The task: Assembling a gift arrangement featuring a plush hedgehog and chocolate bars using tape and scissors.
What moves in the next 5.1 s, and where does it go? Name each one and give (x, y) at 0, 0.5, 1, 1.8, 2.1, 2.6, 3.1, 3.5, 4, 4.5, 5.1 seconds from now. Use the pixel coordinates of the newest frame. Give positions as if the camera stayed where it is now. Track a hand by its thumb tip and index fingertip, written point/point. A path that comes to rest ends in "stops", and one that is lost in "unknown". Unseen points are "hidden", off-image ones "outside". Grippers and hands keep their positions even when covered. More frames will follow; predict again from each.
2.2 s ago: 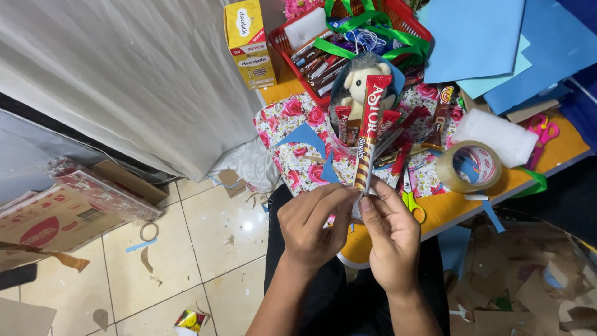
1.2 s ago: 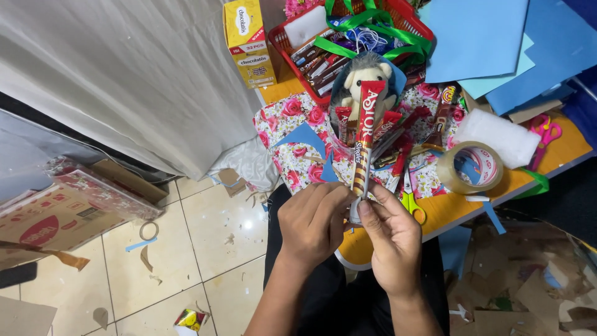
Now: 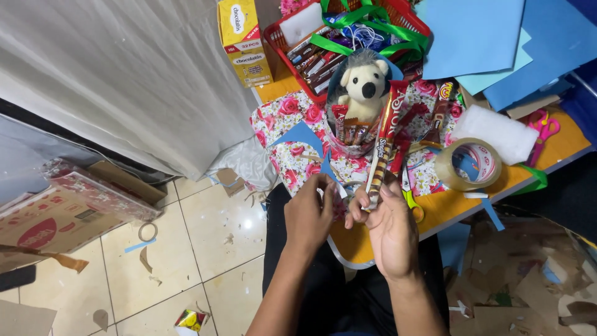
red Astor wafer stick packet: (386, 142) (368, 143) (341, 149) (289, 112) (308, 102) (331, 100) (333, 104) (332, 104) (328, 106) (333, 109) (333, 118)
left hand: (330, 188)/(330, 185) (340, 181)/(344, 176) (350, 177)/(348, 161) (318, 146)/(308, 134) (326, 130)/(316, 112) (333, 127)/(331, 108) (330, 128)/(337, 111) (332, 129)/(332, 112) (333, 117)/(325, 110) (336, 124)/(329, 120) (335, 130)/(331, 123)
right hand: (386, 193)/(377, 191) (386, 183)/(364, 178) (361, 195)/(345, 173) (355, 184)/(357, 162) (371, 182)/(372, 163) (373, 184)/(374, 164) (372, 184)/(370, 167) (373, 184)/(371, 167) (375, 184)/(373, 167) (374, 184)/(371, 168) (370, 185)/(367, 169)

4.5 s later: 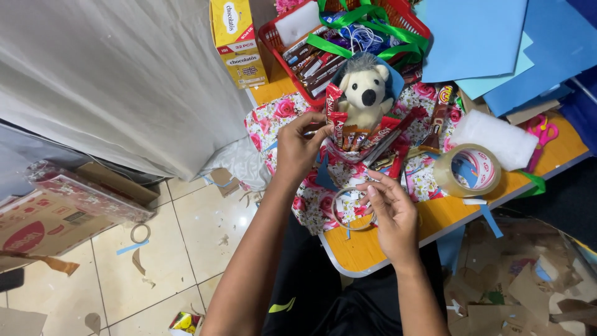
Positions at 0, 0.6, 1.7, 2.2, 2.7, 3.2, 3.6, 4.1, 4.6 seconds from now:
red Astor wafer stick packet: (331, 112) (330, 121) (336, 127) (338, 132) (338, 129) (338, 126) (333, 119) stops
left hand: (334, 127)/(327, 123) (333, 133)/(329, 126) (335, 139)/(330, 136) (338, 142)/(331, 139) (333, 148)/(338, 138) (334, 150)/(337, 135) (322, 143)/(330, 115) (339, 144)/(327, 120) (328, 128)/(328, 119)
right hand: (372, 190)/(369, 173) (369, 191)/(365, 174) (362, 161)/(394, 138) (354, 157)/(389, 139) (353, 156)/(388, 139) (353, 156)/(387, 140) (360, 154)/(384, 137) (358, 149)/(377, 141) (358, 144)/(372, 142)

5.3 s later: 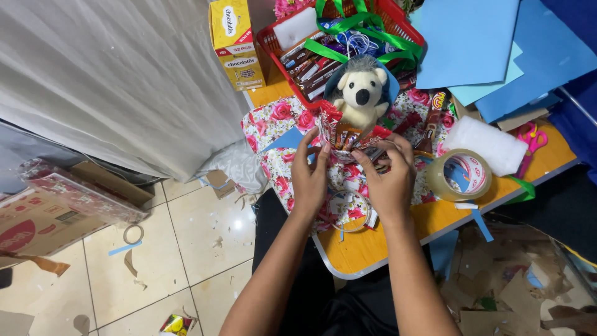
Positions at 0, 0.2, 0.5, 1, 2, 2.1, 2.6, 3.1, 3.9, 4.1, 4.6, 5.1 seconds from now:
left hand: (328, 145)/(318, 129) (341, 155)/(323, 130) (342, 155)/(323, 131) (342, 152)/(324, 132) (341, 151)/(324, 133) (341, 152)/(324, 133) (340, 152)/(324, 132) (342, 151)/(324, 131) (340, 152)/(324, 128) (339, 154)/(325, 129) (323, 134)/(321, 113) (330, 109)/(333, 100)

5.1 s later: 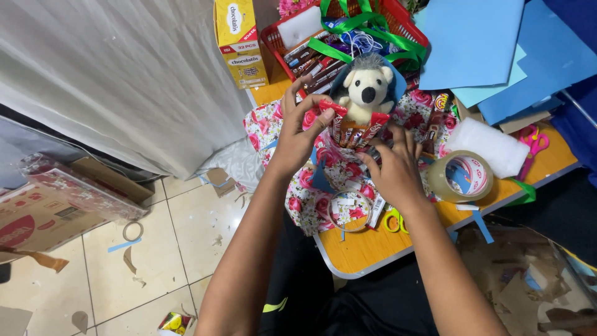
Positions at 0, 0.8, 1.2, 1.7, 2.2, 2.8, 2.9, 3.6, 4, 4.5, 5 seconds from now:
red Astor wafer stick packet: (378, 205) (378, 205) (378, 205) (378, 205) (378, 205) (378, 205) (378, 205) (378, 205) (400, 189) (406, 168) (353, 164)
left hand: (332, 108)/(335, 99) (310, 111)/(328, 107) (314, 114)/(326, 119) (325, 116)/(327, 128) (327, 119)/(330, 128) (305, 109)/(328, 113) (301, 110)/(324, 115) (349, 195)/(349, 180) (337, 194)/(341, 191) (359, 186)/(358, 181) (328, 185)/(332, 179)
right hand: (359, 154)/(372, 144) (355, 158)/(371, 143) (356, 157)/(371, 143) (358, 163)/(374, 144) (364, 157)/(374, 145) (362, 159)/(375, 145) (360, 159)/(374, 145) (414, 178)/(416, 169) (387, 186)/(399, 179) (397, 179)/(393, 156) (371, 187)/(376, 167)

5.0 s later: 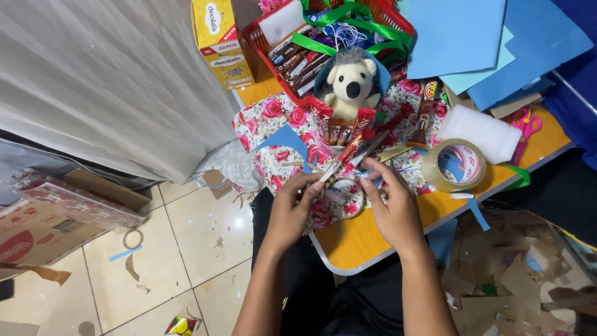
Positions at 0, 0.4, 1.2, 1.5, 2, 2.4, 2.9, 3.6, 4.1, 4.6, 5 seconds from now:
red Astor wafer stick packet: (339, 162) (339, 170) (346, 170) (347, 171) (355, 161) stops
thin white tape roll: (343, 198) (344, 196) (371, 194) (366, 194) (364, 197) (356, 193) (363, 185) (360, 195) (365, 188) (367, 192) (358, 194)
left hand: (319, 183)/(324, 177) (313, 188)/(321, 185) (335, 187)/(331, 176) (343, 191)/(333, 176) (357, 215)/(351, 182) (349, 205)/(339, 178) (366, 206)/(348, 170) (340, 184)/(353, 178) (351, 197)/(350, 173) (348, 188)/(356, 168) (337, 185)/(338, 179)
right hand: (364, 182)/(367, 161) (353, 190)/(356, 178) (390, 189)/(383, 172) (387, 188)/(379, 172) (376, 187)/(368, 172) (370, 195)/(366, 177) (377, 192)/(371, 186) (372, 188)/(366, 192) (374, 189)/(363, 190) (377, 189)/(377, 174) (377, 192)/(370, 174)

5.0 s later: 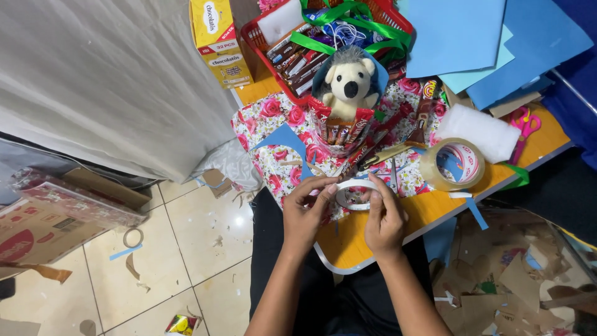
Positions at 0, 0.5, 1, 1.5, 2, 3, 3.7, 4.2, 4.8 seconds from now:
thin white tape roll: (356, 194) (353, 195) (349, 191) (358, 186) (357, 183) (353, 186) (350, 179) (357, 167) (356, 173)
left hand: (336, 186)/(337, 179) (333, 187)/(331, 181) (323, 179)/(321, 181) (346, 187)/(347, 188) (363, 199)/(346, 187) (352, 207)/(351, 193) (355, 204)/(355, 184) (348, 186)/(358, 170) (342, 182)/(354, 168)
right hand: (377, 192)/(369, 174) (358, 199)/(359, 182) (354, 208)/(357, 199) (355, 199)/(364, 204) (354, 200)/(363, 206) (358, 193)/(356, 171) (362, 188)/(367, 167) (375, 176)/(376, 167) (389, 167)/(369, 171)

